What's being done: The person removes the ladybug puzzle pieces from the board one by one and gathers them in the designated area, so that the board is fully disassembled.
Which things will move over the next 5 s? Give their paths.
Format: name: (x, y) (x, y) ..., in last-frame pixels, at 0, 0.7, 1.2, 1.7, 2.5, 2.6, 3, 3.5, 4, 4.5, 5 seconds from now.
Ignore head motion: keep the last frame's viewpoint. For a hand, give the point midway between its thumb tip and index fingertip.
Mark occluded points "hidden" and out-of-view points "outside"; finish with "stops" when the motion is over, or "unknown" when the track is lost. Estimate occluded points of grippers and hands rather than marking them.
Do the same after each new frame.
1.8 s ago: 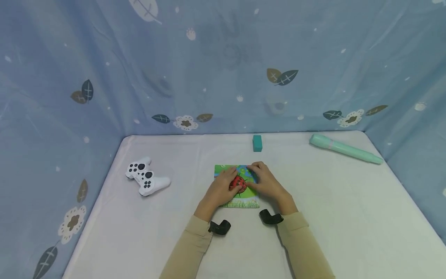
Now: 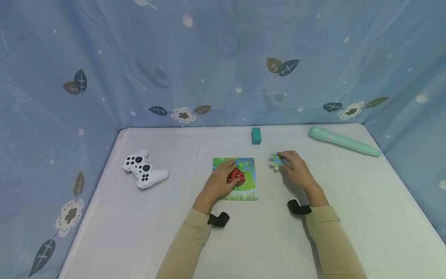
blue and green corner puzzle piece: (276, 161) (329, 163) stops
blue, green and red edge puzzle piece: (235, 164) (235, 164) (235, 164) (235, 164) (235, 164) (235, 164) (235, 164) (234, 163) (234, 163) (233, 163) (246, 161)
left hand: (239, 172) (239, 173) (239, 173) (235, 170) (225, 172) unknown
right hand: (281, 160) (336, 161) (339, 159) (320, 155) (244, 163) (242, 165) (239, 167) (238, 166) (237, 166) (238, 165) (250, 162)

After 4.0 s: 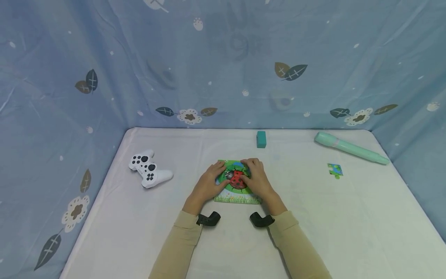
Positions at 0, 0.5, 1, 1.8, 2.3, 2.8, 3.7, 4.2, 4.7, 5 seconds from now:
blue, green and red edge puzzle piece: (238, 166) (237, 166) (251, 164) (303, 165) (309, 166) stops
right hand: (242, 169) (242, 168) (255, 165) (312, 166) (318, 167) (313, 164) (246, 166) (229, 174) (228, 173) (230, 168)

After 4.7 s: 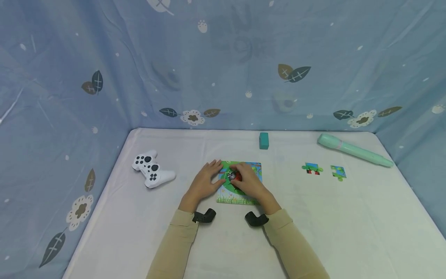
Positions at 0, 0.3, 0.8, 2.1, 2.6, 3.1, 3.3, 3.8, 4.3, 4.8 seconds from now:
green corner puzzle piece with ladybug eye: (227, 167) (228, 168) (228, 167) (276, 164) (283, 164) stops
right hand: (231, 174) (232, 169) (232, 169) (282, 163) (290, 164) (289, 162) (275, 166) (256, 183) stops

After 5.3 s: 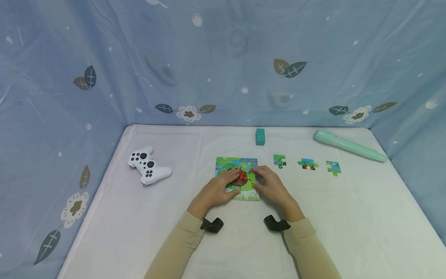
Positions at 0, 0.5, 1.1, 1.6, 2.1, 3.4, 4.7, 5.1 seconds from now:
light green edge puzzle piece with red tab: (249, 177) (253, 174) (303, 175) (332, 182) (337, 184) stops
left hand: (241, 184) (241, 184) (241, 184) (241, 184) (241, 184) (239, 182) (232, 181) (233, 181)
right hand: (253, 178) (260, 174) (310, 174) (339, 182) (345, 184) (299, 175) (240, 178) (240, 179)

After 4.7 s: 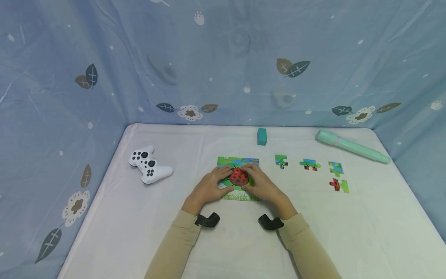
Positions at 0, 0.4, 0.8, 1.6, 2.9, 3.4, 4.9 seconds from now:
red black-spotted puzzle piece: (238, 177) (238, 177) (239, 176) (267, 172) (313, 180) stops
left hand: (234, 181) (234, 181) (234, 181) (234, 181) (234, 181) (234, 181) (223, 179)
right hand: (241, 178) (242, 179) (242, 177) (272, 173) (319, 182) (319, 182) (234, 175)

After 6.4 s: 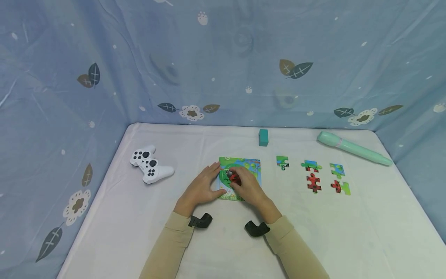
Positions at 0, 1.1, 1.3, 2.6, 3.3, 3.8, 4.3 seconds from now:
green edge puzzle piece with ladybug face: (227, 176) (269, 173) (280, 176) (285, 179) stops
left hand: (224, 180) (224, 180) (224, 180) (225, 181) (242, 194) stops
right hand: (231, 178) (273, 175) (285, 177) (274, 180) (256, 192) stops

